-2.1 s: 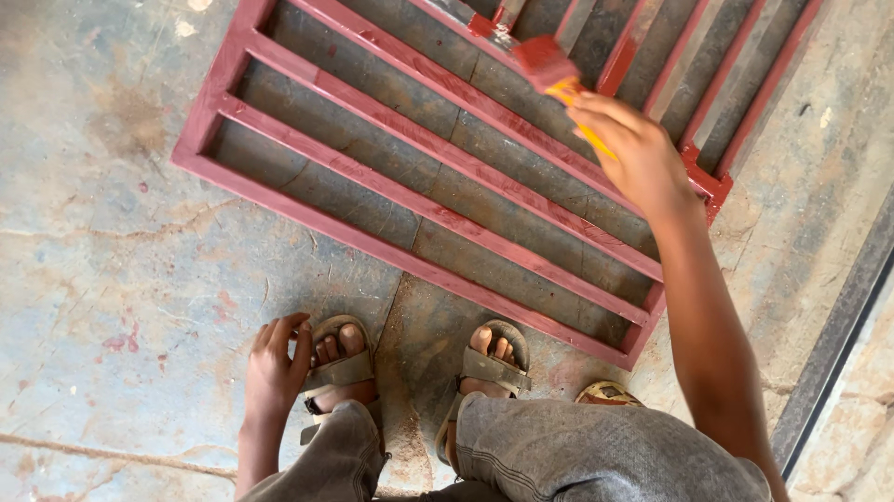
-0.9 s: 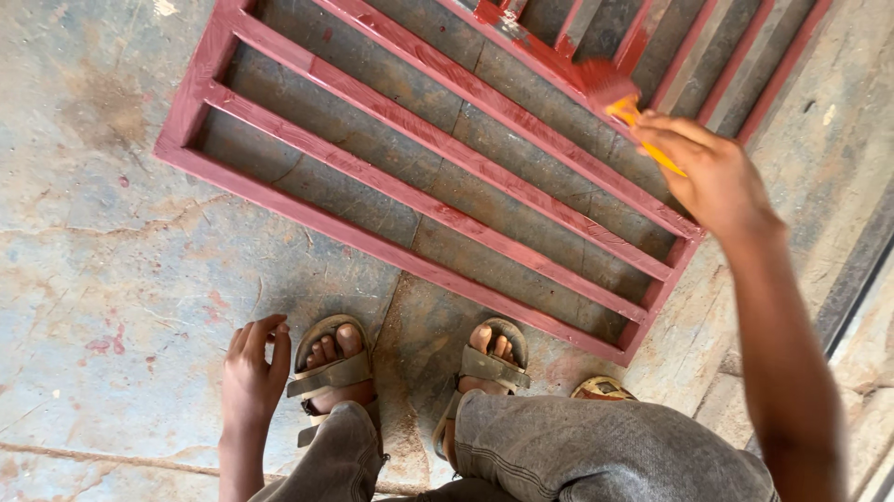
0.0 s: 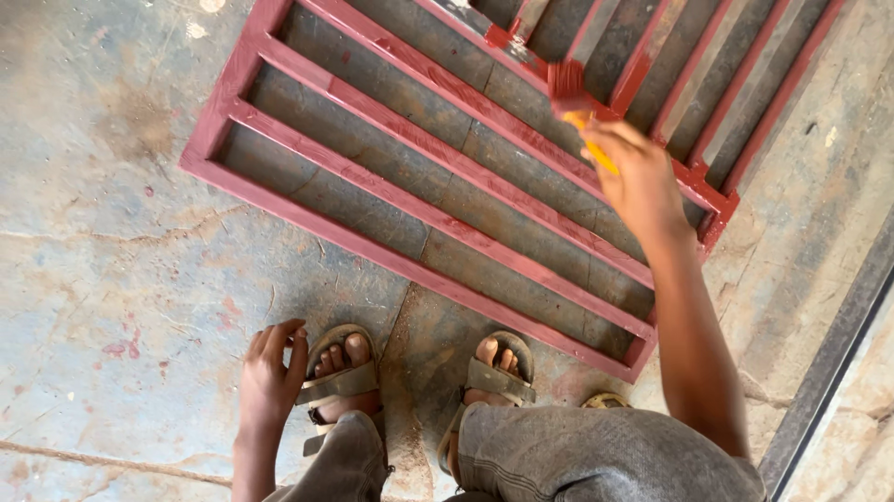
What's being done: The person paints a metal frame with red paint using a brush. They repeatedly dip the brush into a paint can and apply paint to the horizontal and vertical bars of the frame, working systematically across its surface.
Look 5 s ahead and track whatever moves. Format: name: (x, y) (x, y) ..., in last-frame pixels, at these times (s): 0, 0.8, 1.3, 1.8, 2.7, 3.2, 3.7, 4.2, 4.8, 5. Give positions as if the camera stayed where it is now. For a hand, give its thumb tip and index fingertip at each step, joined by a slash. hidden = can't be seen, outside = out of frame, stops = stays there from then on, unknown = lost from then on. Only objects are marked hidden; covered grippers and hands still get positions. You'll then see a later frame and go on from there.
paintbrush with yellow handle: (580, 121) (579, 130) (570, 106) (544, 89) (564, 122) (562, 62) (543, 74) (555, 81) (568, 26) (543, 79)
left hand: (299, 335)/(298, 325) (295, 334)/(296, 326) (299, 333)/(300, 324) (294, 339)/(296, 332) (295, 349)/(296, 341) (303, 350)/(304, 342) (293, 352)/(293, 342) (289, 352)/(290, 343) stops
right hand: (600, 159)/(588, 128) (587, 160)/(583, 135) (574, 140)/(576, 117) (554, 132)/(550, 109) (572, 154)/(570, 127) (570, 98)/(566, 77) (553, 112)/(543, 92) (576, 110)/(562, 91) (587, 63)/(570, 45) (558, 115)/(548, 95)

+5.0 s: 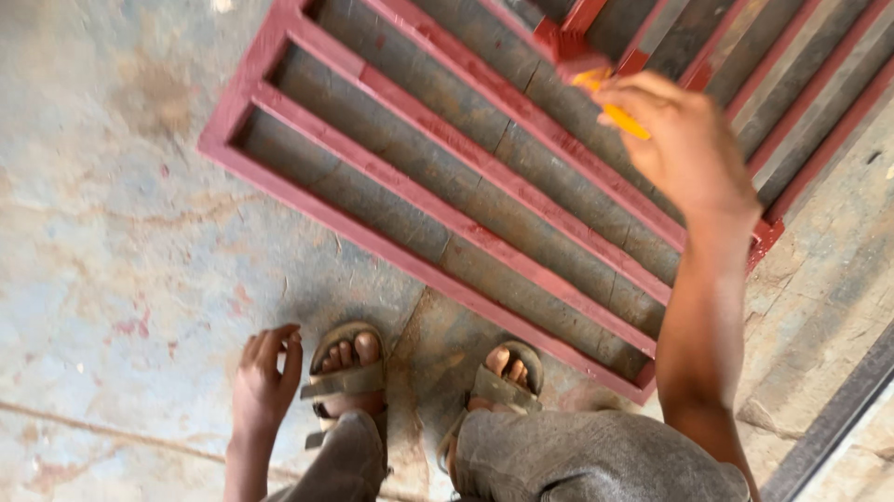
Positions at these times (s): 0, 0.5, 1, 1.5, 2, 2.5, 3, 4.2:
paintbrush with yellow handle: (591, 82) (590, 65) (568, 56) (578, 82) (572, 61) (518, 43) (492, 46) (447, 39)
left hand: (292, 338)/(294, 329) (271, 349)/(272, 342) (279, 345)/(280, 340) (281, 347)/(282, 338) (288, 348)/(289, 340) (292, 343)/(294, 336) (298, 342)/(300, 333) (288, 346)/(290, 337)
right hand: (602, 123)/(594, 100) (622, 120)/(589, 91) (595, 112)/(572, 87) (599, 117)/(585, 94) (588, 92)/(583, 72) (509, 85)/(518, 59) (481, 76)/(486, 55) (440, 72)/(448, 55)

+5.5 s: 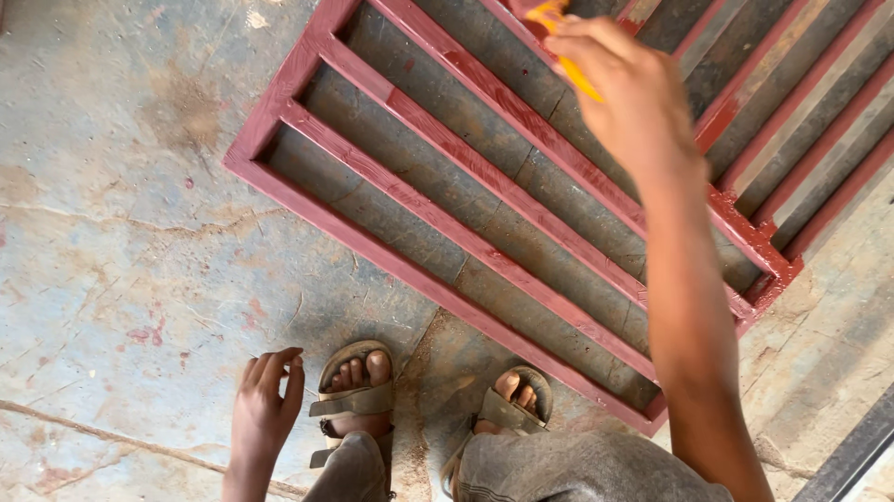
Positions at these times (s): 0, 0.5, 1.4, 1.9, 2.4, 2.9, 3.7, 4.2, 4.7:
paintbrush with yellow handle: (550, 21) (553, 53) (581, 22) (567, 35) (567, 42) (553, 11) (532, 12) (827, 68) outside
left hand: (298, 361)/(300, 352) (296, 362)/(298, 352) (301, 360)/(301, 349) (300, 360)/(300, 349) (302, 361)/(304, 352) (302, 360)/(303, 350) (319, 364)/(320, 353) (318, 354)/(321, 344) (384, 308)/(392, 294)
right hand: (559, 76)/(549, 59) (558, 92)/(550, 66) (624, 40)/(615, 30) (609, 46)/(602, 44) (592, 35)/(587, 40) (557, 9)/(554, 10) (526, 27)/(510, 13) (817, 123)/(847, 100) outside

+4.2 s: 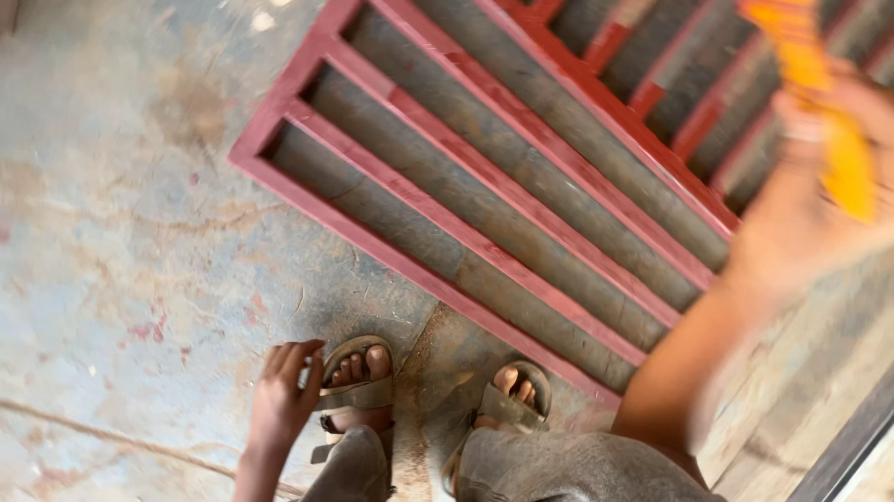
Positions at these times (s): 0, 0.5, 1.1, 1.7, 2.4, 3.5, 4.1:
paintbrush with yellow handle: (803, 63) outside outside outside outside (710, 308) (680, 219)
left hand: (317, 354)/(320, 344) (384, 307)/(391, 293) (258, 369)/(284, 358) (333, 366)/(361, 357) (310, 374)/(346, 354) (406, 374)/(415, 360) (402, 366)/(405, 355)
right hand: (797, 115)/(823, 93) outside outside outside outside (710, 350)/(721, 342) (689, 252)/(691, 237)

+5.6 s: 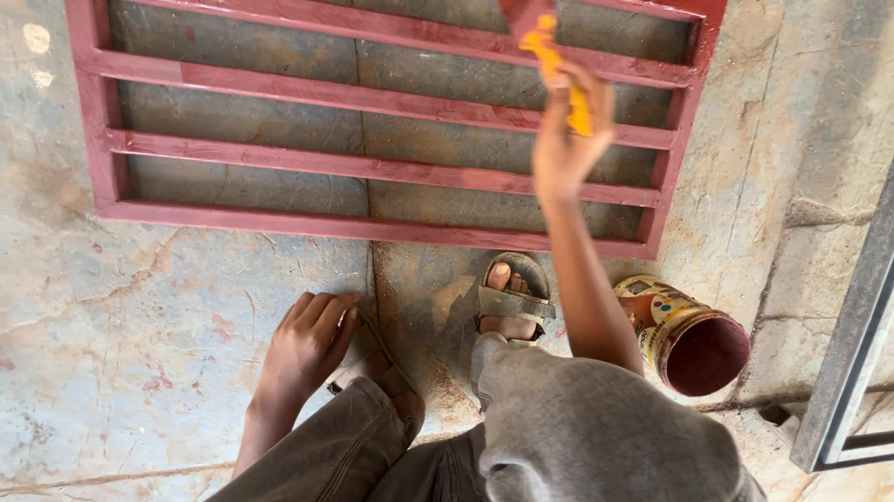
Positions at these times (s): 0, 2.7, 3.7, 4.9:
paintbrush with yellow handle: (545, 50) hidden hidden (471, 14)
left hand: (352, 312)/(351, 303) (332, 373)/(327, 363) (333, 383)/(329, 373) (337, 381)/(334, 373)

